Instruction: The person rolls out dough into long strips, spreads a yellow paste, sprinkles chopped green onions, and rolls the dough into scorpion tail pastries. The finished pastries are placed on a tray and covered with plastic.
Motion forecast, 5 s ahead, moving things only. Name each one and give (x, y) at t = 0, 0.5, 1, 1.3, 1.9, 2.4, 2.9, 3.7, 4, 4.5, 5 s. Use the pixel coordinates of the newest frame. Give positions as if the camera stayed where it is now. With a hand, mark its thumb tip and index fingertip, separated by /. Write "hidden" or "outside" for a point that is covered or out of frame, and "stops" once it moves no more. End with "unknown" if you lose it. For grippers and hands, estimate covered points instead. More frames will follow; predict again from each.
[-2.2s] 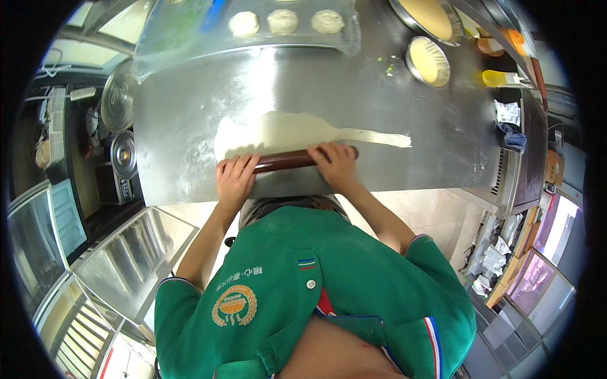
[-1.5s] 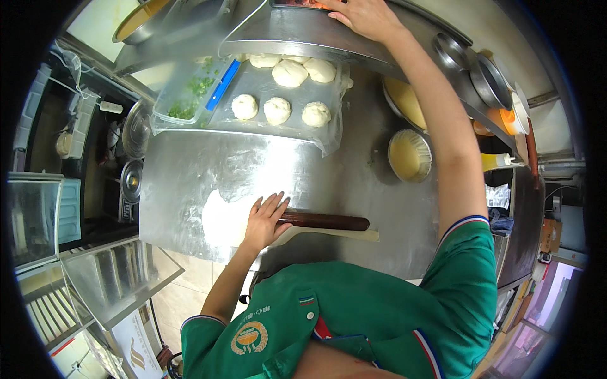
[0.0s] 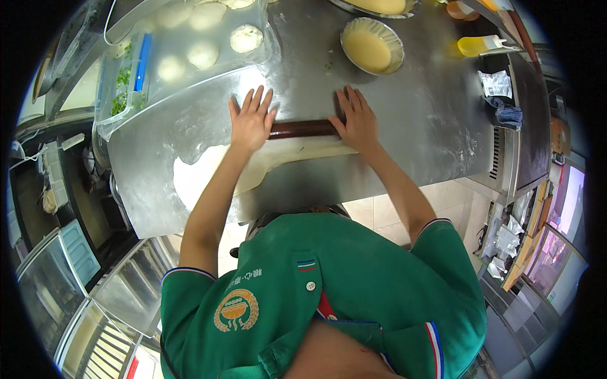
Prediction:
dark wooden rolling pin: (303, 128) (319, 146) (318, 116) (325, 127) (324, 174) (298, 167) (280, 180) (221, 154) (219, 176) (304, 156) (329, 187)
left hand: (273, 110)/(268, 90) (297, 156)/(294, 128) (295, 95)/(284, 77) (292, 136)/(294, 111) (298, 185)/(299, 160) (270, 173)/(263, 147) (247, 198)/(245, 179) (186, 141)/(169, 124) (186, 167)/(170, 148) (271, 170)/(262, 152) (293, 194)/(299, 176)
right hand: (328, 118)/(340, 92) (341, 148)/(351, 125) (343, 103)/(353, 81) (342, 132)/(344, 109) (346, 178)/(353, 148) (310, 174)/(305, 155) (279, 190)/(265, 173) (212, 167)/(199, 150) (209, 185)/(198, 173) (312, 155)/(312, 131) (349, 189)/(357, 165)

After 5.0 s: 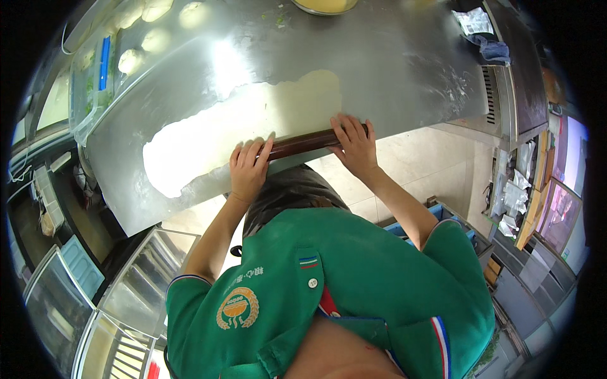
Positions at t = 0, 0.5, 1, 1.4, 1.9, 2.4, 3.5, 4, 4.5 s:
dark wooden rolling pin: (305, 143) (259, 148) (232, 112) (227, 68) (216, 39) stops
sheet of dough: (247, 123) (247, 123) (247, 123) (253, 125) (227, 141) (309, 84) (291, 97) stops
left hand: (268, 159)/(269, 137) (228, 163)/(216, 141) (198, 101)/(184, 85) (220, 86)/(217, 60) (264, 160)/(243, 119) (331, 86)/(323, 61) (173, 151)/(148, 145) (159, 183)/(141, 179) (148, 191)/(138, 185)
right hand: (329, 144)/(332, 115) (270, 154)/(255, 138) (246, 121)/(226, 95) (329, 76)/(339, 63) (277, 108)/(268, 103) (475, 46)/(472, 40) (315, 10)/(322, 14) (192, 190)/(166, 168) (190, 193)/(166, 174)

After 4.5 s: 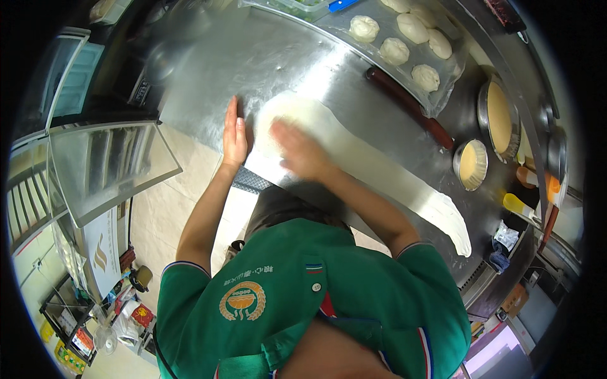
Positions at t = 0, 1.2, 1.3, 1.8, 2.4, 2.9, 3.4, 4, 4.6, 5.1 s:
left hand: (241, 118)/(235, 98) (297, 124)/(284, 97) (295, 124)/(284, 98) (284, 120)/(280, 95) unknown
right hand: (273, 165)/(274, 129) (462, 155)/(455, 156) (453, 154)/(445, 150) (384, 194)/(387, 175) (446, 226)/(450, 220) (406, 191)/(435, 194) (291, 156)/(314, 122) (414, 207)/(436, 203) (447, 192)/(447, 192) (447, 151)/(446, 152)

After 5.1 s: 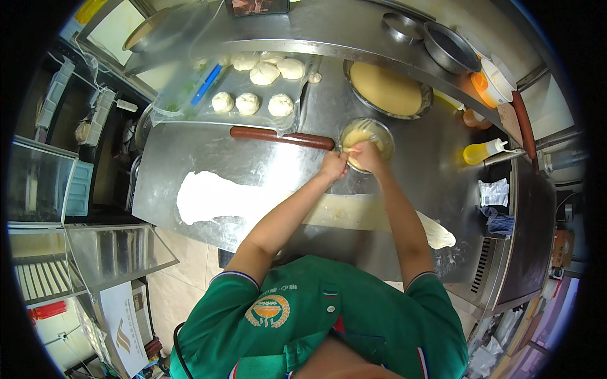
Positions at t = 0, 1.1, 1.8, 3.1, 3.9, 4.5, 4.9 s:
small metal bowl of yellow paste: (367, 145) (369, 144) (378, 148) (378, 148) (378, 148) (390, 151) (384, 139)
left hand: (344, 153)/(347, 166) (350, 157)/(355, 170) (240, 198)/(227, 179) (221, 195)/(208, 172) (339, 172)/(330, 181) (371, 162)/(368, 175) (302, 158)/(295, 163)
right hand: (350, 152)/(352, 153) (360, 167)/(363, 161) (362, 224)/(388, 213) (290, 222)/(313, 199) (361, 190)/(387, 171) (405, 189)/(394, 181) (386, 214)/(403, 203)

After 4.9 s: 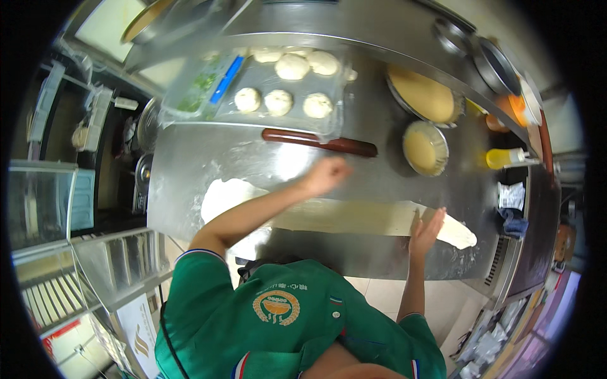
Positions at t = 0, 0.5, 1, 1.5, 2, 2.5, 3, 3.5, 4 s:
clear plastic green onion box with blue clips: (202, 87) (211, 86) (213, 87) (175, 148) (200, 143) (240, 137) (270, 130) (214, 127) (169, 152)
left hand: (349, 166)/(339, 170) (191, 84)/(178, 91) (194, 74)/(186, 81) (152, 151)/(146, 160) (175, 152)/(167, 168) (212, 167)/(202, 178) (225, 162)/(214, 172) (187, 143)/(183, 149) (148, 165)/(151, 171)
right hand: (423, 220)/(439, 210) (350, 225)/(365, 209) (320, 223)/(333, 206) (273, 201)/(277, 181) (222, 159)/(231, 145) (226, 171)/(229, 163) (276, 193)/(275, 187) (272, 198)/(274, 191) (315, 205)/(318, 196)

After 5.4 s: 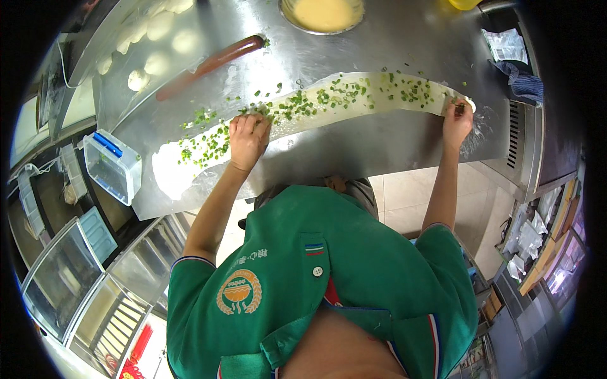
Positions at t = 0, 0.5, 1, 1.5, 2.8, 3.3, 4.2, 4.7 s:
sheet of dough: (308, 105) (319, 92) (330, 90) (335, 89) (310, 98) (303, 102) (287, 114) (260, 127)
left hand: (267, 126)/(268, 120) (342, 152)/(343, 148) (396, 92)/(395, 53) (404, 108)/(419, 75) (330, 117)/(335, 70) (333, 123)/(329, 81) (331, 128)/(335, 90) (224, 177)/(198, 153)
right hand: (454, 101)/(457, 100) (464, 95)/(467, 100) (467, 104)/(469, 103) (459, 109)/(460, 107) (423, 104)/(441, 91) (426, 109)/(439, 94) (380, 100)/(402, 80) (356, 90)/(366, 82)

